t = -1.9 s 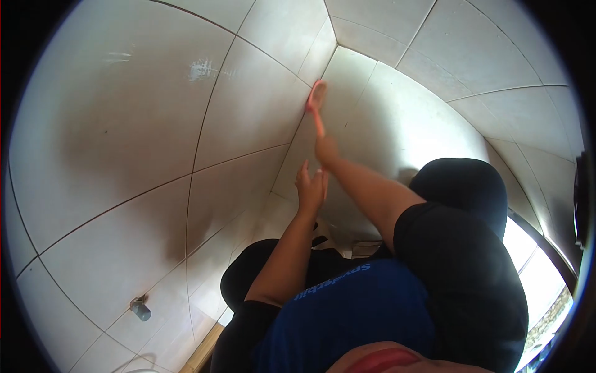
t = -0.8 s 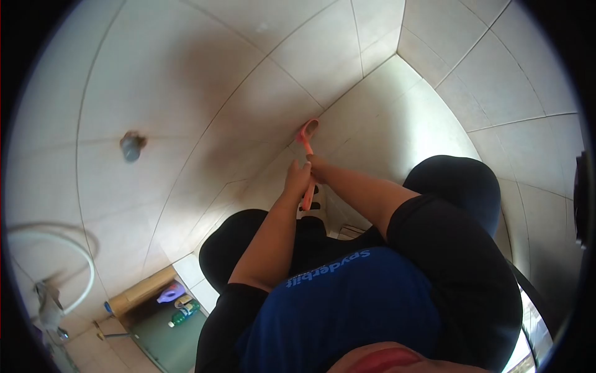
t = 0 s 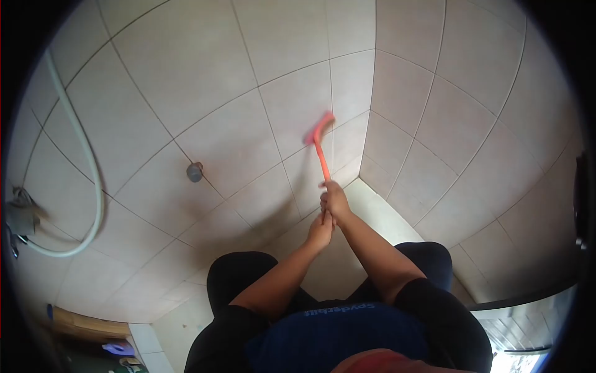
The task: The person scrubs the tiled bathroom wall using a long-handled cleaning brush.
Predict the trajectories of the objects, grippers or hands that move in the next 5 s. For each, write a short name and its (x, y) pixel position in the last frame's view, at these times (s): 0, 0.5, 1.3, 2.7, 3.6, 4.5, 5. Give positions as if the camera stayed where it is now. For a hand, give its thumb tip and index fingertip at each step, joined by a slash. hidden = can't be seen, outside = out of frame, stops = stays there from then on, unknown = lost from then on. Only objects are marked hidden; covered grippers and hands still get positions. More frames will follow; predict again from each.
orange long-handled scrub brush: (321, 157) (344, 124) (361, 123) (360, 101) (345, 154) (337, 179) (314, 144)
left hand: (327, 211)/(332, 223) (342, 177)/(345, 191) (349, 162)/(349, 173) (361, 159)/(360, 170) (337, 191)/(334, 201) (332, 212)/(333, 224) (312, 204)/(312, 210)
right hand: (328, 181)/(322, 187) (343, 149)/(337, 154) (355, 142)/(349, 144) (360, 131)/(362, 130) (338, 168)/(332, 174) (331, 187)/(328, 197) (315, 168)/(311, 175)

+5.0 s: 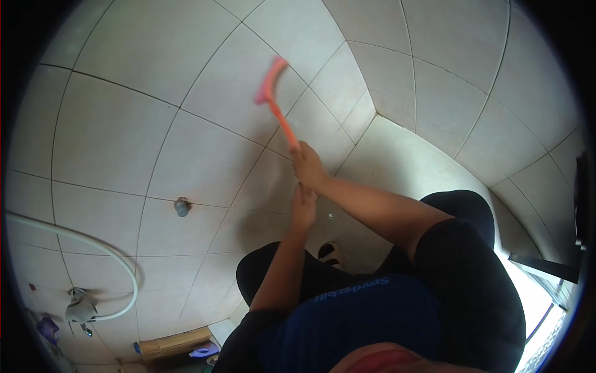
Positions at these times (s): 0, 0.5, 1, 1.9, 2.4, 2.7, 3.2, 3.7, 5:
orange long-handled scrub brush: (281, 119) (313, 147) (317, 153) (320, 151) (306, 152) (312, 155) (298, 162) (247, 160) (294, 162)
left hand: (305, 186)/(312, 190) (316, 198)/(326, 210) (321, 201)/(326, 207) (324, 198)/(331, 210) (318, 206)/(320, 206) (323, 207)/(329, 219) (320, 214)/(327, 217) (300, 207)/(314, 212) (319, 213)/(329, 217)
right hand: (290, 148)/(293, 154) (312, 164)/(315, 170) (319, 171)/(321, 177) (321, 163)/(325, 170) (312, 174)/(317, 176) (315, 173)/(321, 180) (303, 184)/(309, 185) (265, 180)/(273, 189) (310, 179)/(311, 190)

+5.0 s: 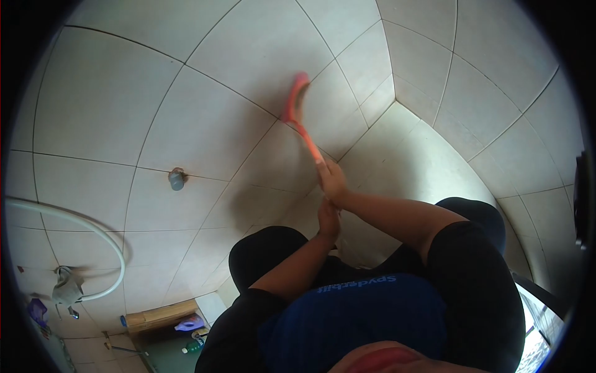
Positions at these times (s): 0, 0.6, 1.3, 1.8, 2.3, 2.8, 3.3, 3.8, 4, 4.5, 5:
orange long-handled scrub brush: (307, 139) (327, 141) (320, 122) (352, 142) (299, 107) (350, 134) (322, 108) (333, 81) (329, 69) (365, 92) (379, 107)
left hand: (328, 198)/(338, 203) (336, 197)/(344, 209) (330, 185)/(340, 193) (347, 183)/(351, 197) (318, 172)/(331, 176) (347, 177)/(355, 192) (330, 171)/(334, 175) (323, 146)/(331, 161) (325, 139)/(334, 147) (355, 131)/(360, 151) (375, 139)/(373, 156)
right hand: (324, 160)/(323, 171) (329, 159)/(334, 167) (325, 144)/(327, 152) (350, 149)/(350, 159) (311, 134)/(310, 139) (345, 147)/(345, 156) (330, 134)/(327, 141) (329, 103)/(328, 113) (329, 92)/(328, 103) (354, 105)/(352, 114) (372, 119)/(365, 127)

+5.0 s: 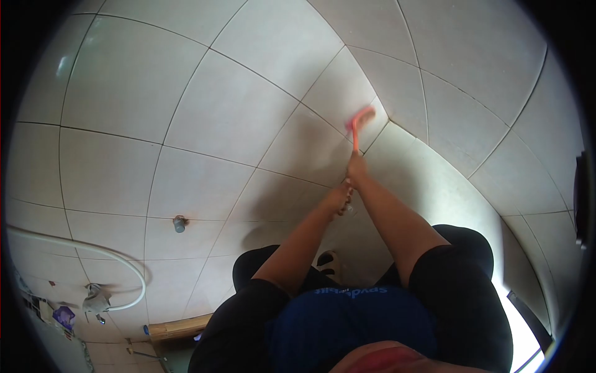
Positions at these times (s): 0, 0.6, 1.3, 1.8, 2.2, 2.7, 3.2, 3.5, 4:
orange long-handled scrub brush: (356, 140) (323, 99) (303, 88) (360, 120) (326, 85) (368, 128) (370, 158) (356, 175) (316, 214)
left hand: (348, 177)/(349, 193) (327, 163)/(333, 169) (327, 151)/(341, 158) (358, 167)/(367, 182) (342, 149)/(355, 155) (369, 168)/(375, 183) (374, 184)/(379, 197) (358, 206)/(360, 213) (323, 238)/(318, 229)
right hand: (353, 151)/(348, 160) (326, 120)/(325, 133) (316, 106)/(318, 119) (356, 131)/(357, 140) (337, 107)/(336, 123) (367, 140)/(367, 149) (364, 165)/(370, 174) (346, 196)/(357, 196) (315, 236)/(317, 239)

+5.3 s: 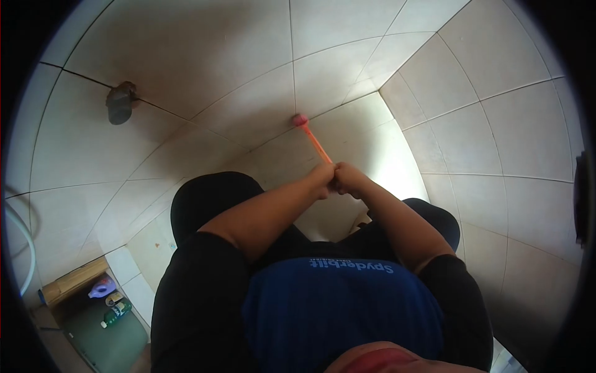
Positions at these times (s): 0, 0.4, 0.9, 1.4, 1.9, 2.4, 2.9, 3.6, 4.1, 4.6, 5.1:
orange long-handled scrub brush: (315, 143) (315, 144) (327, 137) (330, 138) (343, 137) (352, 135) (359, 131) (369, 127) (371, 116) (399, 111) (402, 107)
left hand: (344, 167)/(349, 172) (339, 163)/(344, 168) (347, 160)/(353, 165) (346, 159)/(353, 166) (345, 161)/(350, 167) (333, 151)/(338, 155) (335, 150)/(339, 153) (340, 149)/(344, 152) (346, 153)/(353, 157) (346, 153)/(355, 153) (351, 152)/(359, 153)
right hand: (335, 176)/(332, 179) (333, 172)/(330, 175) (342, 168)/(340, 175) (336, 173)/(332, 175) (334, 166)/(331, 166) (340, 168)/(342, 162) (351, 152)/(351, 148) (366, 134)/(350, 144) (356, 143)/(366, 142) (382, 136)/(396, 129) (387, 131)/(401, 122)

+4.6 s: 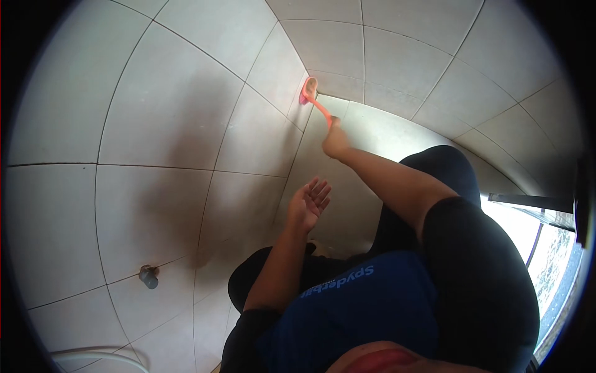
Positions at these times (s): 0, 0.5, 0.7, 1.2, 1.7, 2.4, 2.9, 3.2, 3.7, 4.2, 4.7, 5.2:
orange long-handled scrub brush: (322, 110) (317, 107) (321, 109) (325, 120) (327, 118) (320, 134) (320, 129) (317, 142) (321, 123) (312, 130) (293, 186) (290, 209)
left hand: (308, 186)/(319, 177) (309, 184)/(320, 175) (309, 182)/(319, 173) (312, 183)/(320, 174) (307, 180)/(316, 172) (307, 185)/(315, 177) (307, 186)/(314, 178) (310, 188)/(316, 181) (315, 187)/(320, 180) (309, 183)/(317, 180) (307, 196)/(314, 204) (312, 208)/(319, 217)
right hand: (328, 142)/(335, 124) (324, 139)/(330, 118) (329, 140)/(335, 122) (331, 143)/(338, 129) (338, 133)/(341, 122) (334, 148)/(335, 133) (328, 144)/(332, 128) (327, 156)/(328, 141) (325, 137)/(329, 131) (313, 151)/(318, 147) (309, 198)/(310, 203) (309, 215)/(313, 221)

